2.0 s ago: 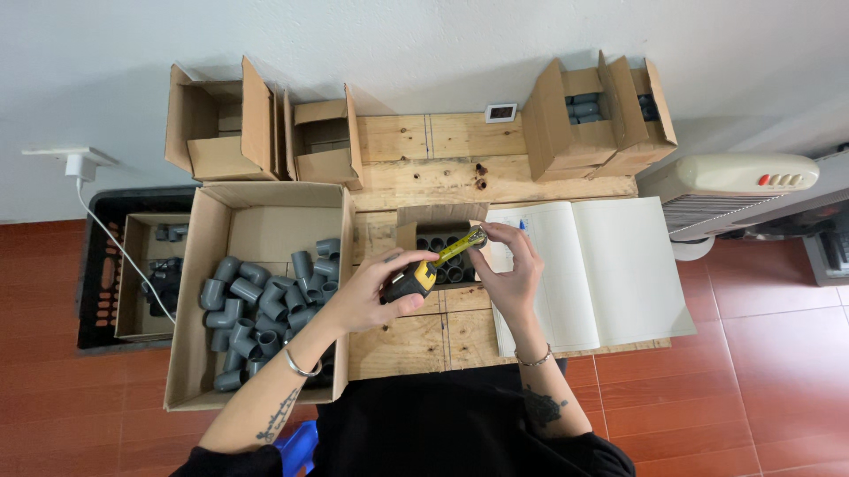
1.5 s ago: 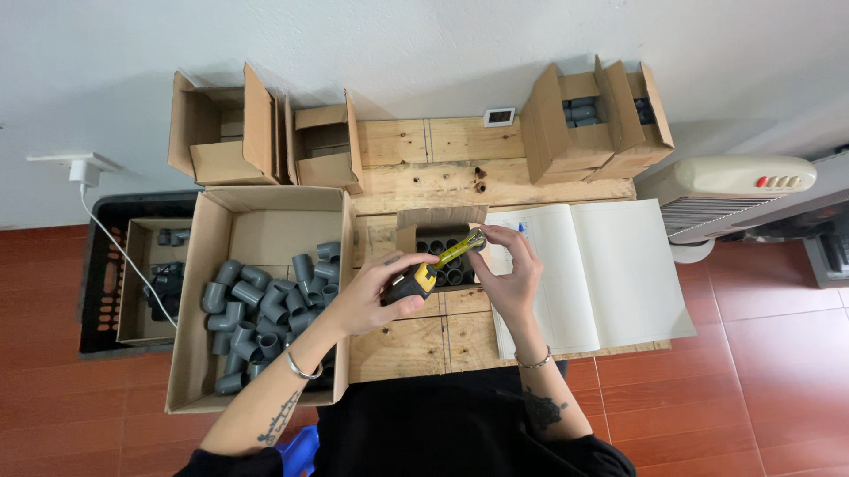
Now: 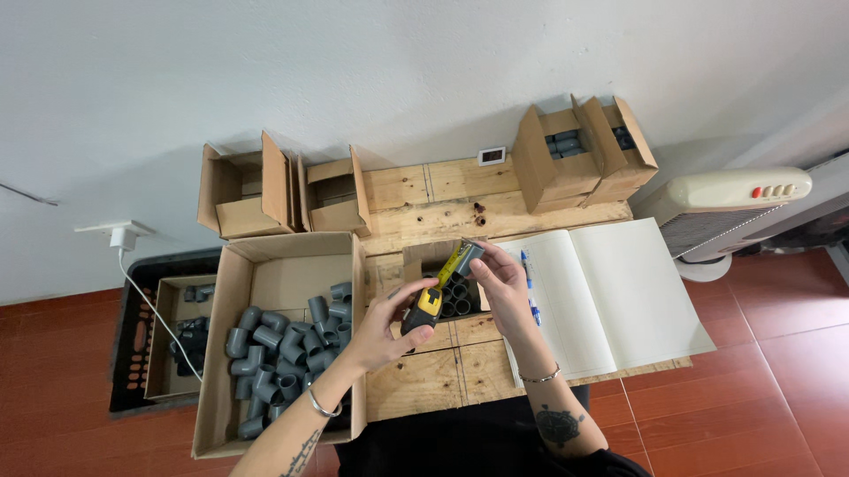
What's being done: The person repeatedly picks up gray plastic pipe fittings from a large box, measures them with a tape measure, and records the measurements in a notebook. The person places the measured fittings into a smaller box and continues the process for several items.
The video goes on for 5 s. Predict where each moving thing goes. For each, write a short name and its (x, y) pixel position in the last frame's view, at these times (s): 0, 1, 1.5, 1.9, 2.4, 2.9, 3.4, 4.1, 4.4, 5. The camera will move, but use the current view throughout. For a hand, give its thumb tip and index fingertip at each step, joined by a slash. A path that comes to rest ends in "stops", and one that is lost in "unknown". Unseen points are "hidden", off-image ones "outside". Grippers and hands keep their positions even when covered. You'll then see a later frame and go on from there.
black and yellow tape measure: (424, 307) (424, 309) (430, 314) (431, 313) (431, 315) (433, 314) (434, 315) (433, 314) (434, 315) (448, 367)
gray plastic pipe fitting: (468, 258) (470, 254) (477, 249) (477, 248) (476, 249) (479, 254) (480, 259) (479, 258) (481, 259) (505, 256)
left hand: (436, 333)/(438, 284) (435, 332)/(436, 285) (444, 338)/(443, 286) (444, 338)/(444, 287) (444, 339)/(444, 288) (448, 342)/(443, 285) (446, 340)/(441, 286) (446, 339)/(441, 284) (447, 342)/(441, 287) (453, 396)/(464, 351)
right hand: (472, 261)/(472, 242) (475, 258)/(473, 235) (487, 253)/(470, 245) (485, 251)/(468, 246) (487, 254)/(468, 242) (482, 262)/(485, 242) (467, 268)/(486, 252) (467, 267)/(485, 253) (469, 268)/(487, 252) (516, 256)/(509, 247)

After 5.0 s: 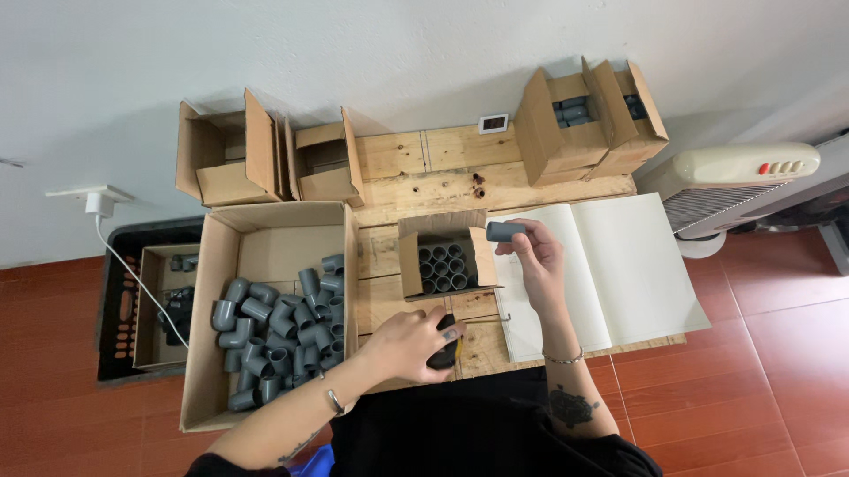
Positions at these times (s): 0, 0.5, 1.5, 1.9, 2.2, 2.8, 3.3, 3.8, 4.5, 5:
black and yellow tape measure: (442, 344) (426, 329) (419, 337) stops
gray plastic pipe fitting: (504, 232) (441, 247) (473, 266) stops
blue ballpoint pen: (527, 263) (527, 263) (527, 263) (527, 263) (522, 252) (555, 233) (528, 237) (531, 236) (528, 257) (523, 274)
left hand: (446, 374)/(458, 329) (449, 373)/(446, 336) (432, 302)/(423, 304) (432, 302)/(423, 304) (431, 302)/(425, 303) (431, 302)/(427, 302) (431, 304)/(429, 302) (430, 303)/(429, 301) (431, 304)/(428, 303) (433, 303)/(431, 290)
right hand: (516, 232)/(508, 222) (451, 244)/(441, 233) (481, 269)/(474, 268) (502, 228)/(491, 222) (517, 245)/(524, 225) (533, 233)/(528, 224) (504, 244)/(504, 244) (513, 243)/(511, 243) (545, 247)/(529, 243) (539, 252)/(514, 242)

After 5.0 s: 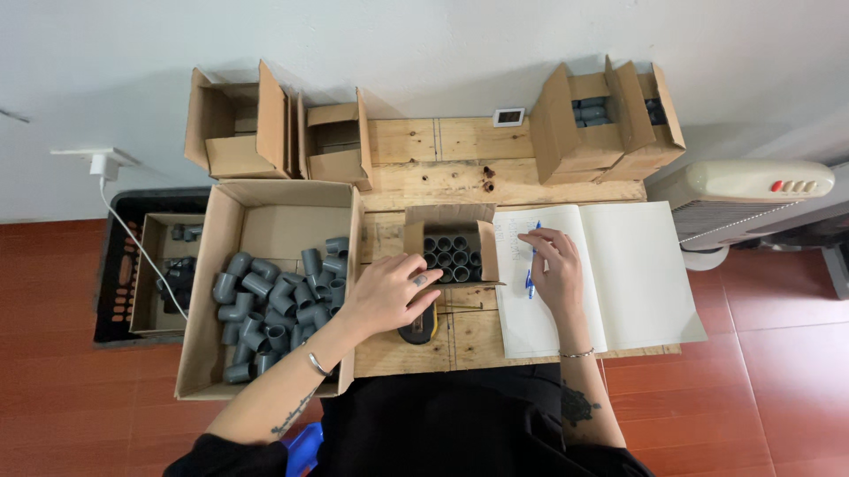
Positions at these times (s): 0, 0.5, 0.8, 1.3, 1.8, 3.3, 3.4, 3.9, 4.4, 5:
black and yellow tape measure: (418, 325) (418, 325) (418, 325) (418, 325) (421, 315) (418, 285) (418, 286) (418, 285) (420, 285) (430, 287)
gray plastic pipe fitting: hidden (310, 252) (304, 246) (419, 266) (470, 243) (482, 240) stops
left hand: (434, 291)/(434, 278) (314, 259)/(308, 248) (312, 250)/(303, 244) (429, 278)/(403, 272) (420, 348)/(433, 312) (431, 303)/(438, 263) (431, 303)/(438, 262) (430, 302)/(438, 263) (431, 303)/(440, 262) (441, 311)/(445, 261)
right hand: (543, 250)/(520, 238) (530, 249)/(504, 241) (517, 252)/(491, 247) (417, 282)/(414, 253) (462, 252)/(474, 230) (478, 251)/(491, 226) (477, 251)/(490, 227) (477, 251)/(487, 228) (477, 251)/(489, 227) (486, 247)/(492, 223)

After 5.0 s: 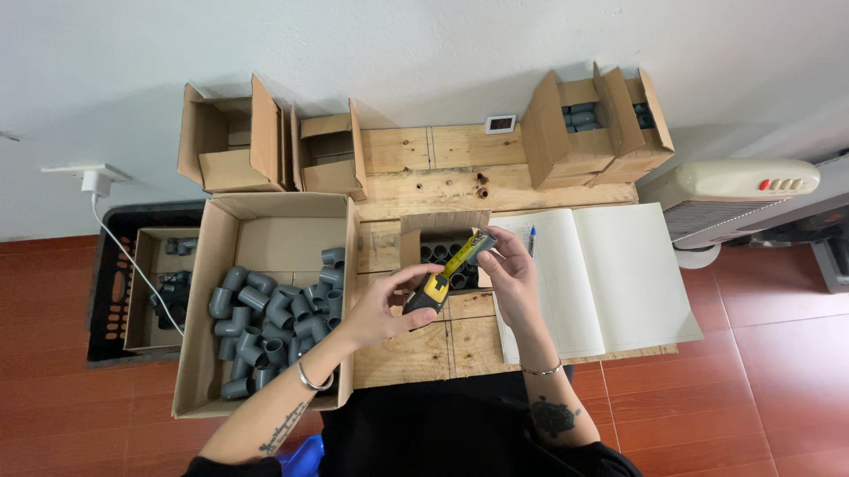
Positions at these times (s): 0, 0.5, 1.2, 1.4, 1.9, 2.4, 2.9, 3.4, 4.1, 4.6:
right hand: (482, 252)/(487, 228) (483, 252)/(488, 228) (483, 253)/(488, 229) (486, 255)/(484, 226) (498, 248)/(478, 233) (499, 248)/(479, 233) (497, 248)/(478, 232) (474, 257)/(491, 241) stops

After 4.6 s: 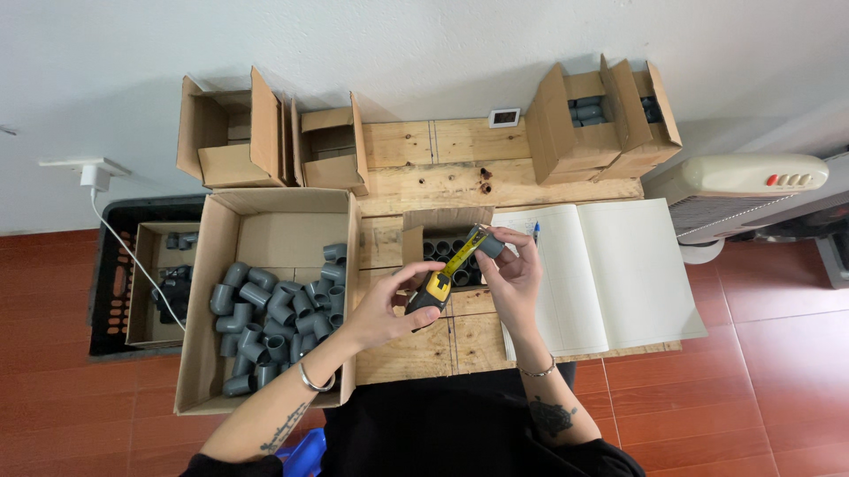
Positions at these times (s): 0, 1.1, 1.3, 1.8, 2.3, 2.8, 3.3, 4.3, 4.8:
black and yellow tape measure: (430, 293) (423, 328) stops
gray plastic pipe fitting: (491, 245) (496, 253) (488, 251) (449, 243) (482, 235) (475, 242) stops
blue ballpoint pen: (536, 235) (536, 235) (536, 235) (536, 235) (536, 235) (536, 235) (523, 246) (536, 229) (543, 233)
left hand: (441, 316)/(442, 268) (422, 356)/(432, 322) (444, 349)/(442, 320) (430, 311)/(421, 297) (419, 292)/(408, 296) (420, 293)/(409, 296) (419, 293)/(410, 296) (418, 294)/(414, 294) (418, 296)/(416, 294)
right hand: (477, 252)/(497, 237) (514, 241)/(492, 234) (501, 242)/(486, 232) (455, 238)/(444, 232) (481, 246)/(479, 229) (486, 233)/(466, 227) (526, 244)/(530, 229) (520, 235)/(517, 243) (525, 235)/(519, 238)

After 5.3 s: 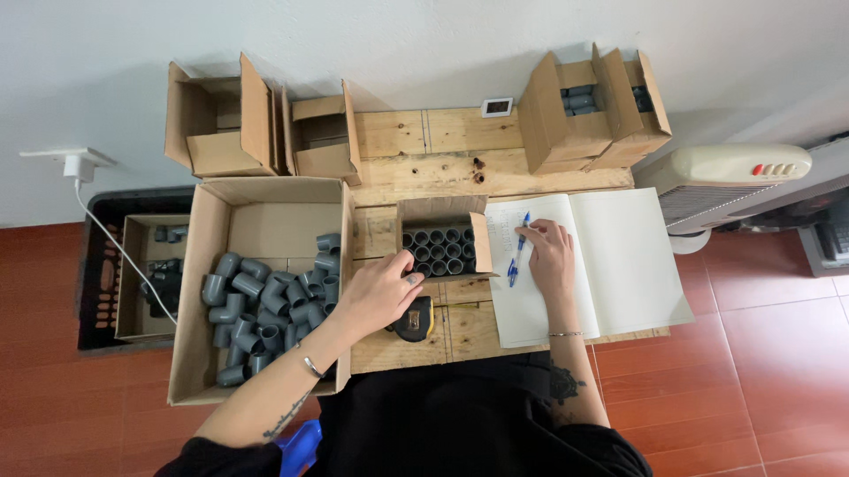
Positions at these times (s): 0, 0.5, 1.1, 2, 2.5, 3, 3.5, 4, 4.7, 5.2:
black and yellow tape measure: (414, 319) (414, 319) (414, 319) (414, 319) (421, 315) (426, 282) (409, 261) (414, 265) stops
gray plastic pipe fitting: hidden hidden (254, 275) (431, 266) (492, 238) (507, 223) (484, 222) stops
blue ballpoint pen: (519, 249) (515, 270) stops
left hand: (418, 288)/(409, 285) (405, 274)/(404, 265) (257, 292)/(255, 272) (420, 279)/(421, 272) (421, 345)/(433, 297) (434, 286)/(444, 262) (416, 263)/(426, 234) (419, 268)/(430, 243) stops
right hand: (539, 240)/(520, 232) (532, 242)/(510, 231) (528, 243)/(508, 237) (428, 280)/(427, 253) (477, 248)/(489, 225) (497, 232)/(508, 210) (476, 232)/(484, 210) (475, 234)/(485, 216) stops

